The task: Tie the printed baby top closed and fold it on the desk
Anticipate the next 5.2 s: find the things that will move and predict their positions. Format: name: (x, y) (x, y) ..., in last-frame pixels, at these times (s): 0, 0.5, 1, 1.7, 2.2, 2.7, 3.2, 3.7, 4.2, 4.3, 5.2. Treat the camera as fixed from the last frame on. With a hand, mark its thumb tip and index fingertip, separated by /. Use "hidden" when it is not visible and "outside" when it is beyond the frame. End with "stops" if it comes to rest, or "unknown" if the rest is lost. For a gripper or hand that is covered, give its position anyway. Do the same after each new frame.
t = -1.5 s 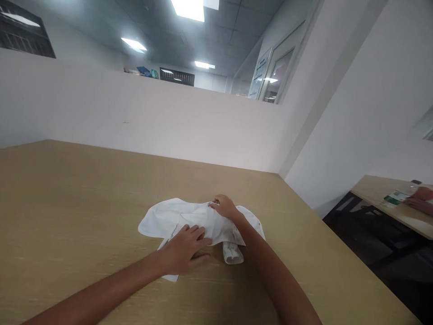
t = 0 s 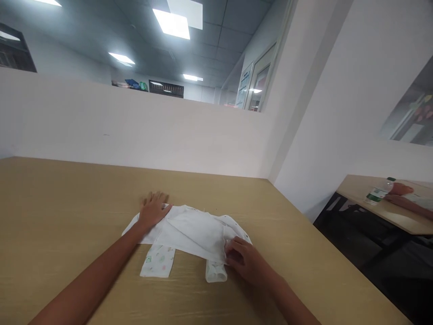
left hand: (170, 203)/(168, 196) (173, 254)/(178, 252) (154, 210)/(150, 209) unknown
right hand: (230, 257)/(229, 255) (223, 213)/(223, 213) (236, 211)/(240, 217) (233, 214)/(240, 220) (229, 211)/(230, 214) (220, 205)/(218, 204) (192, 231)/(191, 225) (193, 231)/(191, 226) (193, 232)/(191, 227) (195, 232)/(191, 227) (215, 226)/(224, 233)

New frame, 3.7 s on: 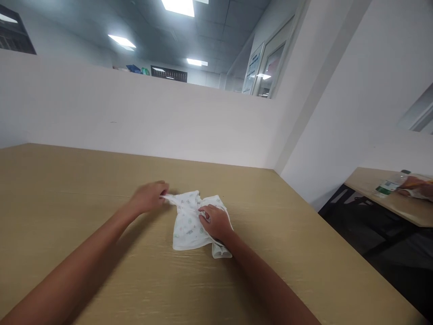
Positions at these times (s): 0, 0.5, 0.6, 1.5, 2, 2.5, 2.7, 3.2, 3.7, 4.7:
white printed baby top: (196, 220) (195, 221) (195, 222) (208, 219) (207, 217) (207, 218) (207, 222) (208, 225) (211, 223) (211, 222)
left hand: (160, 197)/(160, 196) (162, 199)/(161, 199) (173, 197)/(174, 194) (204, 236)/(210, 216) (201, 229)/(204, 230) (198, 234)/(199, 234) (201, 238)/(202, 234) (200, 230)/(203, 206) (199, 249)/(204, 222) (187, 242)/(193, 237)
right hand: (201, 216)/(200, 212) (202, 217)/(200, 213) (203, 217)/(200, 212) (224, 212)/(233, 218) (236, 244)/(244, 246) (275, 193)/(274, 192) (279, 197)/(276, 192) (244, 215)/(244, 205) (250, 213)/(247, 208) (232, 234)/(233, 237)

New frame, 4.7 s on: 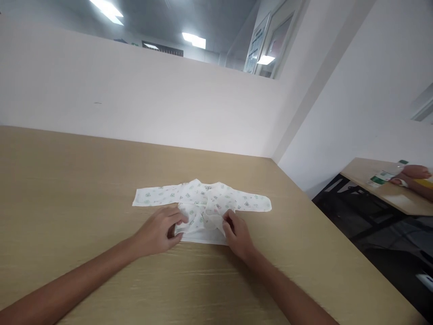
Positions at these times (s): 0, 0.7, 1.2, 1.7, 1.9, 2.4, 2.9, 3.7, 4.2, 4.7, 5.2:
white printed baby top: (205, 210) (205, 212) (208, 215) (204, 222) (203, 224) (201, 221) (208, 222) (205, 224) (207, 230) stops
left hand: (180, 230)/(187, 225) (185, 233)/(191, 220) (195, 232)/(196, 235) (192, 222)/(198, 203) (191, 227)/(194, 199) (185, 227)/(189, 201) (199, 268)/(209, 230) (184, 225)/(184, 199) (179, 226)/(178, 204) (159, 196)/(161, 188) (203, 203)/(207, 203)
right hand: (226, 222)/(227, 225) (231, 219)/(233, 222) (235, 221)/(235, 226) (221, 265)/(221, 263) (218, 245)/(210, 236) (217, 240)/(212, 215) (202, 188)/(202, 180) (227, 197)/(225, 185) (245, 211)/(247, 196) (253, 196)/(249, 192) (214, 207)/(209, 203)

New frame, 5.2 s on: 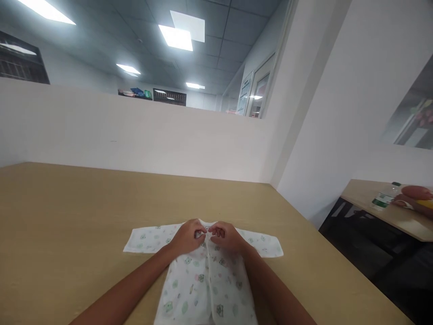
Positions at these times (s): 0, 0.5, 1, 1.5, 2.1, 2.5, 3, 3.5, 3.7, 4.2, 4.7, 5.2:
left hand: (203, 234)/(207, 233) (206, 232)/(208, 233) (206, 232)/(208, 230) (210, 232)/(209, 229) (207, 232)/(209, 225) (207, 232)/(209, 225) (206, 233)/(209, 226) (201, 229)/(205, 224) (201, 231)/(205, 225) (204, 231)/(205, 226) (202, 231)/(206, 224) (205, 249)/(206, 250)
right hand: (214, 237)/(209, 234) (212, 231)/(210, 233) (209, 228)/(208, 229) (211, 231)/(207, 229) (212, 232)/(211, 231) (211, 232)/(210, 233) (213, 229)/(214, 233) (218, 226)/(215, 223) (217, 229)/(214, 226) (211, 233)/(210, 232) (213, 237)/(207, 235) (213, 250)/(220, 251)

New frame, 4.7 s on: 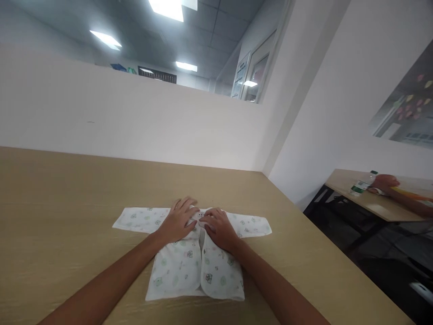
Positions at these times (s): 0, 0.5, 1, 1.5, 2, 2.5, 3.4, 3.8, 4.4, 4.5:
left hand: (195, 219)/(199, 212) (198, 236)/(199, 237) (202, 234)/(203, 237) (202, 236)/(198, 238) (199, 235)/(197, 237) (200, 232)/(198, 236) (204, 234)/(199, 238) (205, 238)/(197, 238) (203, 233)/(200, 235) (203, 234)/(201, 235)
right hand: (207, 225)/(200, 222) (207, 237)/(213, 237) (212, 239)/(214, 238) (214, 242)/(210, 238) (212, 241)/(212, 242) (207, 237)/(207, 240) (206, 236)/(204, 238) stops

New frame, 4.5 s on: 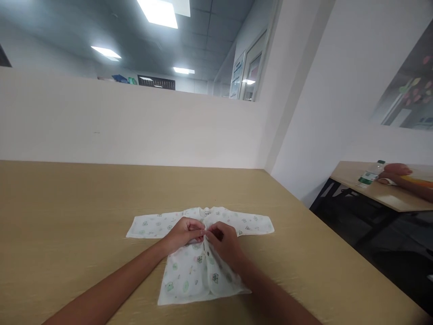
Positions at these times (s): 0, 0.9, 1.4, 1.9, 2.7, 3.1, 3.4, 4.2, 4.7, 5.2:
left hand: (207, 232)/(205, 233) (199, 230)/(203, 227) (203, 237)/(202, 237) (198, 252)/(199, 251) (206, 246)/(201, 249) (206, 246)/(200, 250) (206, 246)/(199, 250) (206, 246)/(198, 247) (208, 242)/(203, 246) (209, 241)/(203, 246)
right hand: (208, 231)/(209, 235) (214, 235)/(217, 238) (206, 259)/(219, 255) (214, 255)/(215, 256) (210, 250)/(209, 250) (204, 253)/(213, 254) (212, 249)/(215, 254) (208, 248)/(208, 250) (208, 245)/(209, 248) (211, 243)/(209, 248)

